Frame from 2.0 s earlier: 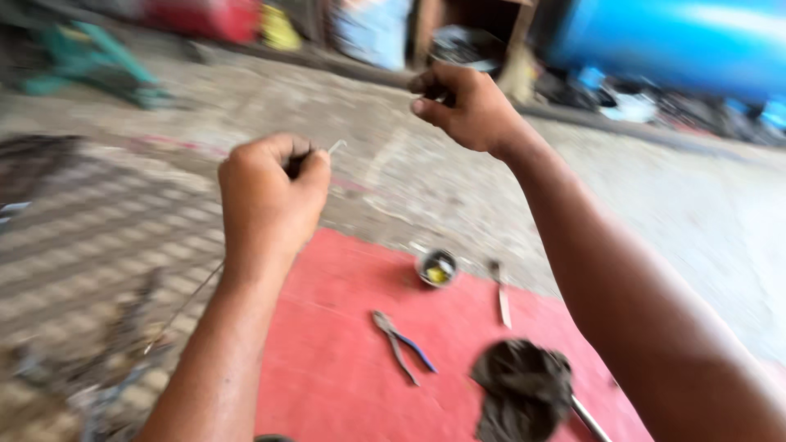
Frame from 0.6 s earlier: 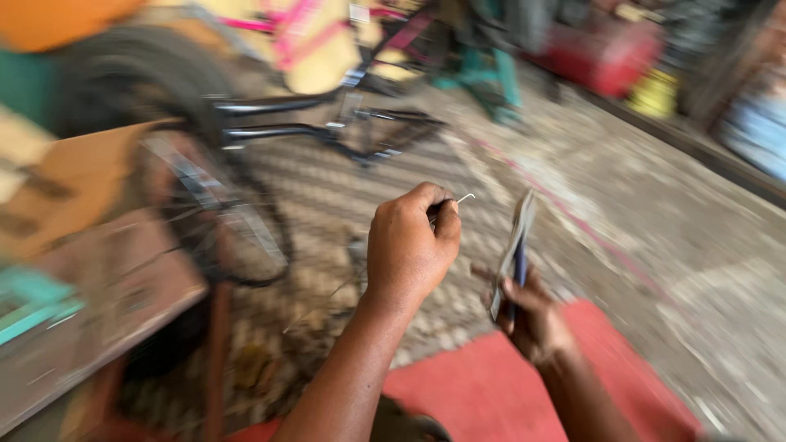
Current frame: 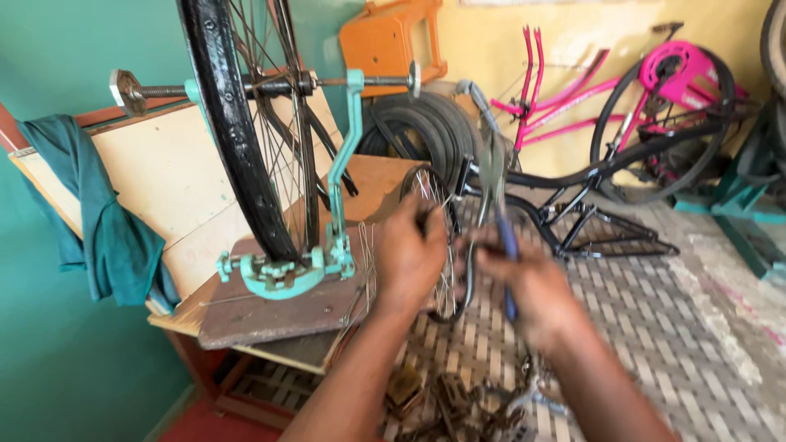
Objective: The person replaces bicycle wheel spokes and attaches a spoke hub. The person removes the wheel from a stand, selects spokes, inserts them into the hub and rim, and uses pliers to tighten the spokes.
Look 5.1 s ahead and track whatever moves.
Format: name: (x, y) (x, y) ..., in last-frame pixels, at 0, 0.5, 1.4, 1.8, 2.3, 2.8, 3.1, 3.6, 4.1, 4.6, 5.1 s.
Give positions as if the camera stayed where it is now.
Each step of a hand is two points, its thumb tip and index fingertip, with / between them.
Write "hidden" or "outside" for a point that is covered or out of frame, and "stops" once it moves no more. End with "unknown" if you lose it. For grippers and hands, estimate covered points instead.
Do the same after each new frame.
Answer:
blue-handled pliers: (494, 221) (453, 240) (453, 245) (454, 250) (459, 252) (462, 243) (464, 243) (464, 246) (463, 247) stops
thin hooked metal spoke: (430, 215) (377, 272) (378, 264) (381, 295) (436, 228) (387, 310) (390, 277) (391, 274) (381, 275) stops
left hand: (437, 211)/(434, 210) (429, 222)/(431, 224) (437, 235)/(437, 235) (435, 240)/(433, 237) (431, 232)/(434, 236) (448, 245)/(448, 247) (451, 245)/(443, 246) (451, 246)/(449, 246) (450, 248)/(446, 246) (451, 250)/(445, 247) (451, 256)/(447, 253)
right hand: (478, 256)/(471, 242) (459, 297)/(445, 277) (453, 299)/(455, 295) (448, 300)/(455, 300) (462, 304)/(453, 295) (460, 305)/(464, 279) (460, 302)/(462, 278) (463, 302)/(465, 280) (458, 309)/(466, 284) (461, 310)/(465, 284) (457, 302)/(461, 315)

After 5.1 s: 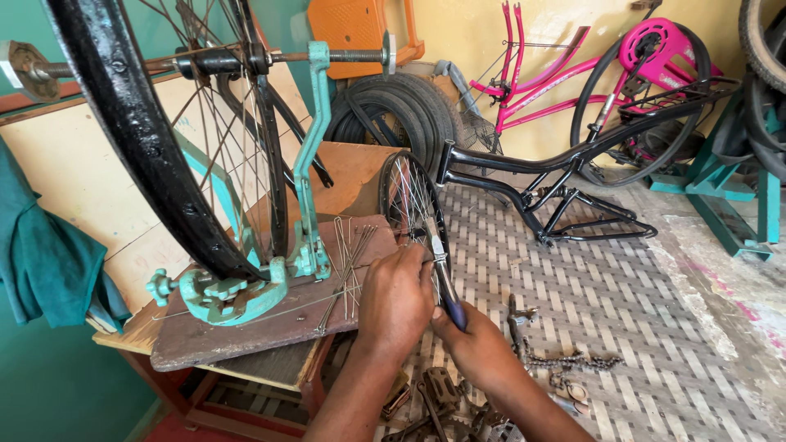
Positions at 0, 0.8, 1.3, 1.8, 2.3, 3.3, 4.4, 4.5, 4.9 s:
blue-handled pliers: (442, 273) (457, 272) (453, 275) (460, 289) (489, 288) (476, 316) (503, 295) (505, 296) (493, 298)
thin hooked metal spoke: (344, 295) (346, 316) (346, 320) (381, 293) (420, 344) (429, 263) (466, 261) (467, 260) (428, 239)
left hand: (426, 266)/(422, 263) (412, 245)/(412, 236) (407, 242)/(410, 240) (422, 245)/(417, 267) (441, 269)/(445, 283) (430, 259)/(442, 255) (486, 277)/(479, 247) (484, 276)/(484, 246) (427, 249)/(436, 238)
right hand: (434, 317)/(439, 330) (463, 327)/(461, 293) (462, 331)/(458, 311) (480, 331)/(483, 322) (529, 306)/(529, 284) (498, 360)/(477, 357) (493, 325)/(499, 331) (497, 329)/(506, 328) (508, 355)/(482, 328)

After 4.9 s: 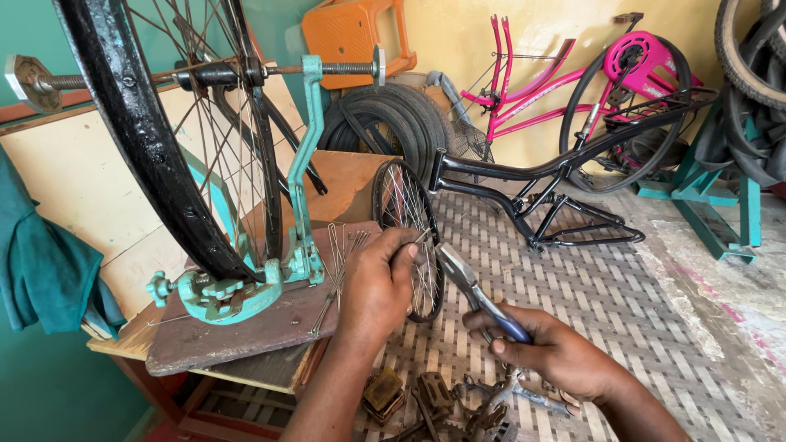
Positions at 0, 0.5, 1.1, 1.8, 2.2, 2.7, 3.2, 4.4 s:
blue-handled pliers: (479, 297) (468, 287) (475, 290) (470, 292) (470, 284) (464, 291) (451, 295) (457, 287)
thin hooked metal spoke: (415, 241) (422, 253) (352, 302) (347, 308) (345, 309) (345, 307) (340, 321) (340, 318)
left hand: (415, 250)/(422, 239) (422, 255)/(428, 247) (426, 261)/(439, 253) (420, 265)/(431, 251) (419, 261)/(427, 246) (417, 270)/(423, 258) (410, 275)/(416, 265) (404, 255)/(410, 240)
right hand: (494, 351)/(469, 327) (476, 339)/(459, 322) (485, 339)/(481, 288) (483, 345)/(470, 294) (463, 335)/(470, 316) (472, 348)/(462, 290) (453, 343)/(452, 303) (466, 337)/(460, 300)

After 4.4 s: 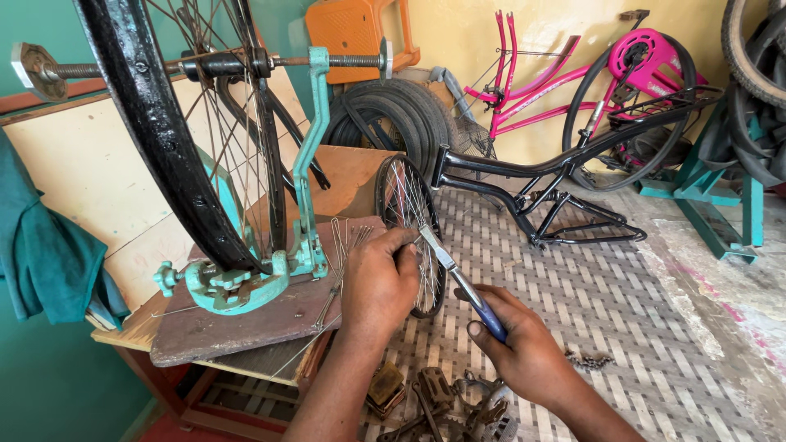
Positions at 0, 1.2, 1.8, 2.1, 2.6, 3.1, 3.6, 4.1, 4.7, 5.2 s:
blue-handled pliers: (461, 280) (578, 201) (433, 225) (391, 232) (394, 225) (400, 233) (411, 223) (410, 222) (411, 221) (445, 201)
thin hooked metal spoke: (344, 309) (456, 221) (300, 198) (224, 186) hidden hidden hidden hidden hidden hidden
large black spoked wheel rim: (203, 74) (203, 74) (203, 74) (203, 74) (203, 74) (206, 25) (198, 40) (191, 52) stops
left hand: (408, 247)/(415, 232) (393, 274)/(405, 250) (113, 177)/(120, 171) (214, 200)/(210, 202) (169, 192)/(171, 178) (306, 122)/(298, 115) (279, 172)/(265, 163) (277, 199)/(261, 195) (278, 204)/(261, 198) (363, 230)/(353, 222)
right hand: (469, 330)/(464, 293) (555, 247)/(552, 229) (418, 245)/(407, 254) (379, 247)/(365, 259) (381, 243)/(367, 257) (387, 249)/(373, 262) (398, 239)/(384, 249) (399, 239)/(383, 252) (399, 238)/(383, 251) (425, 236)/(422, 229)

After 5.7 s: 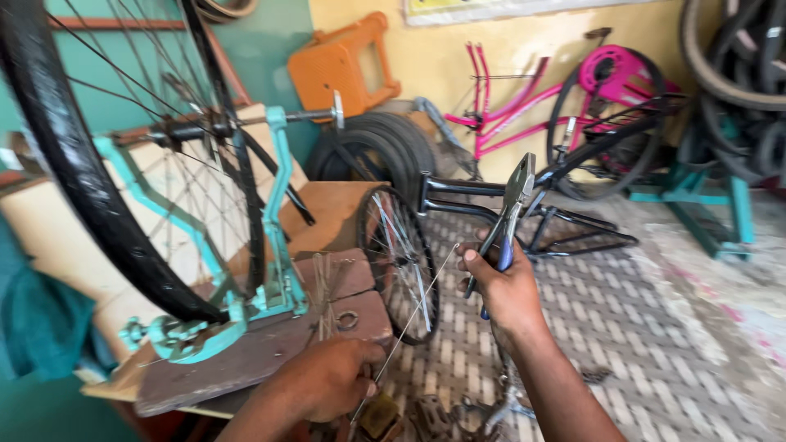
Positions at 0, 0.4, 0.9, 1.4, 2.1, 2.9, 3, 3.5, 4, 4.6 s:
blue-handled pliers: (506, 223) (460, 228) (400, 274) (388, 288) (394, 298) (445, 292) (451, 289) (430, 275) (346, 303) (344, 287)
thin hooked metal spoke: (408, 325) (409, 321) (339, 259) (334, 266) (332, 271) (361, 255) (369, 262) (370, 281) (341, 231) (300, 159)
left hand: (374, 392)/(379, 365) (409, 343)/(411, 334) (341, 270)/(344, 251) (333, 274)/(338, 259) (334, 275)/(339, 271) (377, 246)/(377, 274) (382, 246)/(386, 270) (362, 268)/(369, 282) (299, 292)/(306, 284) (260, 87)/(276, 81)
right hand: (470, 253)/(480, 236) (420, 268)/(431, 248) (404, 316)/(402, 307) (393, 332)/(394, 324) (398, 341)/(410, 333) (481, 343)/(481, 320) (500, 330)/(489, 301) (492, 294)/(484, 252) (357, 330)/(370, 310) (302, 235)/(296, 237)

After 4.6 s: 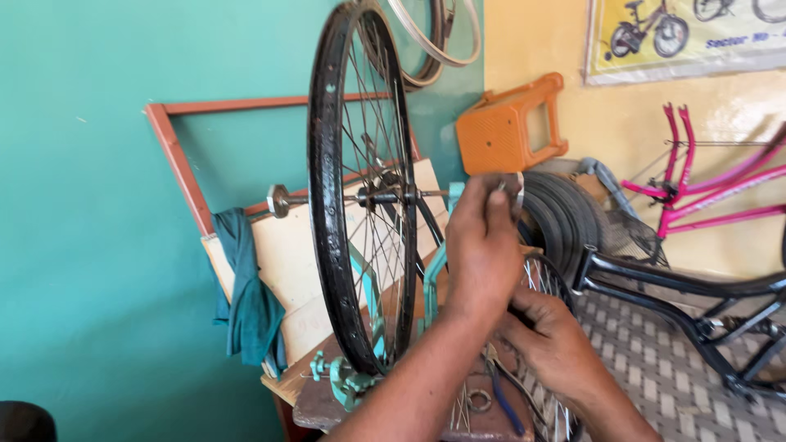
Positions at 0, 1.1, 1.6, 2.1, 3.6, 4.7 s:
thin hooked metal spoke: (511, 252) (499, 139) (502, 140) (496, 153) (456, 181) (433, 194)
large black spoked wheel rim: (366, 196) (377, 182) (357, 191) (362, 189) (371, 197) (370, 196)
left hand: (499, 192)/(512, 185) (290, 64)/(325, 90) (336, 210)/(346, 237) (360, 208)/(358, 228) (368, 212)/(371, 210) (363, 221)/(350, 211)
right hand: (491, 318)/(482, 316) (471, 153)/(475, 146) (475, 156)/(479, 150) (470, 166)/(472, 161) (439, 182)/(451, 177) (412, 198)/(417, 198)

